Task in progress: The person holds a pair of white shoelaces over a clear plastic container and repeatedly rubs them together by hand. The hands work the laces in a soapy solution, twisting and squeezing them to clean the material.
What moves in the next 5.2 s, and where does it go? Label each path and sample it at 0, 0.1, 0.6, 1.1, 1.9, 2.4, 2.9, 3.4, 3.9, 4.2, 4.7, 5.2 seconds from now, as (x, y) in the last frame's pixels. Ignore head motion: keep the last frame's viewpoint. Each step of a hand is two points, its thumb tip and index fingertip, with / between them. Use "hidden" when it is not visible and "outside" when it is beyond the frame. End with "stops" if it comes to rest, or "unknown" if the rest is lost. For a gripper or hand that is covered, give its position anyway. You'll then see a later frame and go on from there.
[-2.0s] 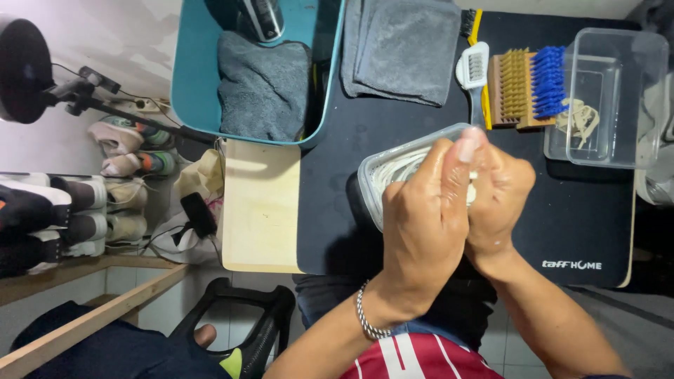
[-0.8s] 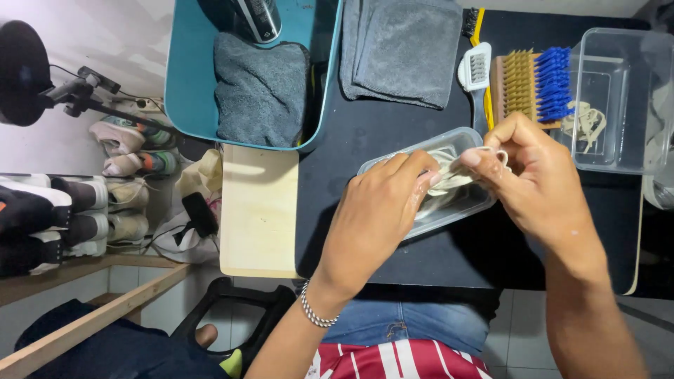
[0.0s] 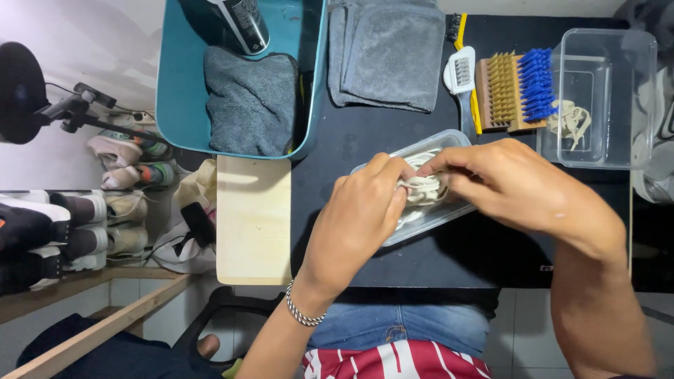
bunched white shoelaces: (423, 186) (427, 187) (444, 177) (441, 178) (444, 173) (434, 175) (449, 192) (437, 186) (451, 146) (444, 161) (455, 170) (452, 174)
left hand: (403, 190)/(409, 184) (402, 194)/(411, 180) (422, 170)/(438, 158) (448, 192)/(437, 137) (428, 153)/(424, 168) (415, 145)/(416, 170) (431, 149)/(442, 164) (421, 140)/(425, 143) (420, 160)/(419, 142) (424, 177)/(413, 159) (443, 161)/(428, 166) (424, 157)/(425, 160)
right hand: (451, 179)/(426, 175) (454, 172)/(426, 174) (453, 188)/(445, 181) (453, 184)/(467, 186) (458, 173)/(441, 168) (447, 167)/(436, 154) (467, 142)/(457, 183) (451, 128)/(449, 172) (429, 206)/(449, 139) (431, 195)/(443, 152) (446, 196)/(441, 163) (452, 188)/(442, 167)

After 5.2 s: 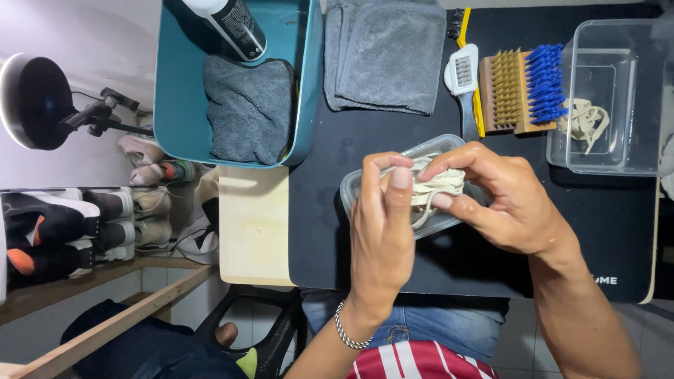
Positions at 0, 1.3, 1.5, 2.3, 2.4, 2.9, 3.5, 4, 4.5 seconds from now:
bunched white shoelaces: (435, 186) (450, 211) (434, 206) (413, 183) (424, 182) (432, 175) (418, 181) (421, 182) (426, 197)
left hand: (398, 172)/(408, 172) (439, 187)/(453, 186) (411, 171)/(425, 202) (374, 176)/(391, 203) (395, 177)/(407, 189) (424, 188)/(417, 169) (430, 202)/(412, 168) (411, 198)/(400, 184) (380, 197)/(408, 170)
right hand: (437, 200)/(428, 177) (450, 204)/(450, 234) (454, 187)/(466, 230) (460, 172)/(425, 153) (419, 210)/(422, 157) (447, 182)/(456, 175) (436, 183)/(434, 169) (432, 185)/(422, 166) (444, 204)/(441, 172)

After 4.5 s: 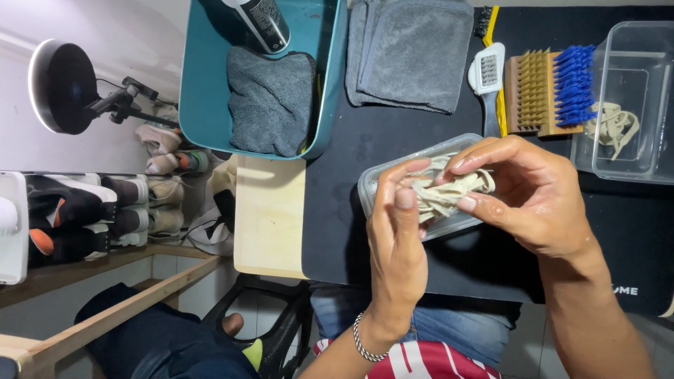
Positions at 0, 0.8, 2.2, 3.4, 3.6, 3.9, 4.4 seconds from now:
bunched white shoelaces: (445, 194) (449, 191) (442, 193) (437, 197) (464, 197) (482, 192) (449, 198)
left hand: (401, 191)/(428, 167) (430, 201)/(423, 195) (383, 189)/(404, 200) (400, 194)/(407, 182) (442, 184)/(454, 179) (493, 214)/(467, 159) (494, 211)/(447, 192)
right hand: (463, 203)/(462, 170) (470, 186)/(468, 177) (491, 164)/(488, 149) (459, 189)/(451, 187) (496, 160)/(511, 197) (531, 150)/(515, 192) (470, 183)/(496, 211)

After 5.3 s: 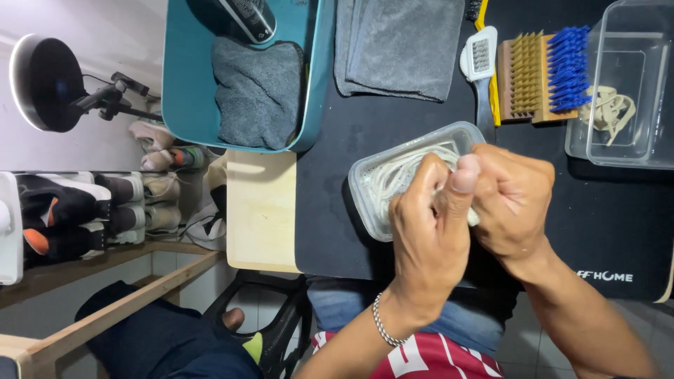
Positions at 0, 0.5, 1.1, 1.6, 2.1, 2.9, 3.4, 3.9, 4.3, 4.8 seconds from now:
bunched white shoelaces: (463, 205) (446, 189) (448, 204) (427, 155) (456, 147) (434, 161) (432, 171) (433, 164) (423, 164) (455, 164)
left hand: (467, 172)/(442, 207) (410, 135)/(424, 192) (431, 165)/(447, 190) (384, 142)/(413, 161) (409, 176)/(423, 169) (407, 192)/(413, 155) (428, 201)/(395, 137) (404, 143)/(409, 138) (396, 137)/(401, 151) (431, 145)/(433, 154)
right hand: (469, 161)/(494, 204) (459, 162)/(481, 209) (460, 166)/(478, 219) (470, 152)/(436, 141) (475, 151)/(471, 125) (421, 192)/(426, 148) (441, 174)/(432, 157) (422, 215)/(434, 150) (437, 172)/(432, 150) (488, 175)/(469, 153)

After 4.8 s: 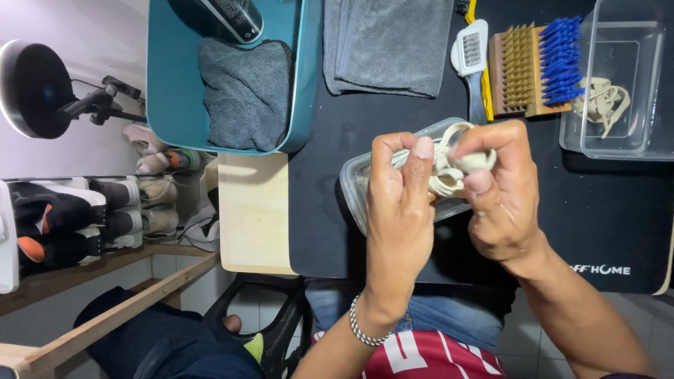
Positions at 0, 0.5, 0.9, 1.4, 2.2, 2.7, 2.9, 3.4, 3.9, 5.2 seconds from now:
bunched white shoelaces: (448, 165) (442, 194) (431, 204) (455, 196) (446, 204) (438, 171) (425, 172) (417, 177) (418, 184) (412, 185)
left hand: (423, 146)/(425, 155) (412, 151)/(422, 206) (397, 144)/(412, 195) (424, 164)/(446, 176) (417, 156)/(430, 165) (411, 175)/(410, 171) (420, 191)/(410, 183) (395, 196)/(406, 199) (418, 178)/(406, 175) (402, 181)/(395, 177)
right hand: (481, 176)/(463, 152) (457, 206)/(473, 239) (445, 175)/(459, 223) (456, 146)/(477, 202) (465, 185)/(482, 238) (470, 148)/(444, 138) (435, 177)/(416, 159) (429, 192)/(426, 193) (409, 208)/(412, 179) (408, 188)/(399, 189)

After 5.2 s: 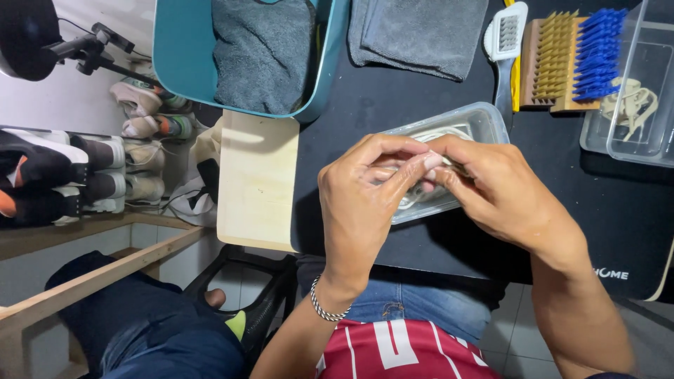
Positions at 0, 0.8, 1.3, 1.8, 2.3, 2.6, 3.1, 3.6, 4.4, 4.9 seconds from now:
bunched white shoelaces: (440, 165) (442, 169) (435, 159) (439, 172) (444, 172) (449, 165) (458, 162) (463, 149) (467, 154) (452, 168)
left hand: (435, 158)/(427, 154) (432, 161)/(441, 142) (420, 154)/(414, 146) (422, 173)/(425, 173) (418, 170)/(430, 158) (429, 183)/(425, 163) (436, 178)/(439, 159) (441, 168)/(442, 151) (441, 168)/(434, 158) (449, 167)/(437, 150)
right hand: (432, 170)/(421, 170) (453, 135)/(441, 186) (452, 148)/(445, 145) (451, 162)/(455, 144) (449, 173)/(454, 152) (456, 161)/(453, 145) (489, 163)/(453, 146) (448, 181)/(449, 141) (462, 158)/(450, 126) (452, 185)/(448, 153)

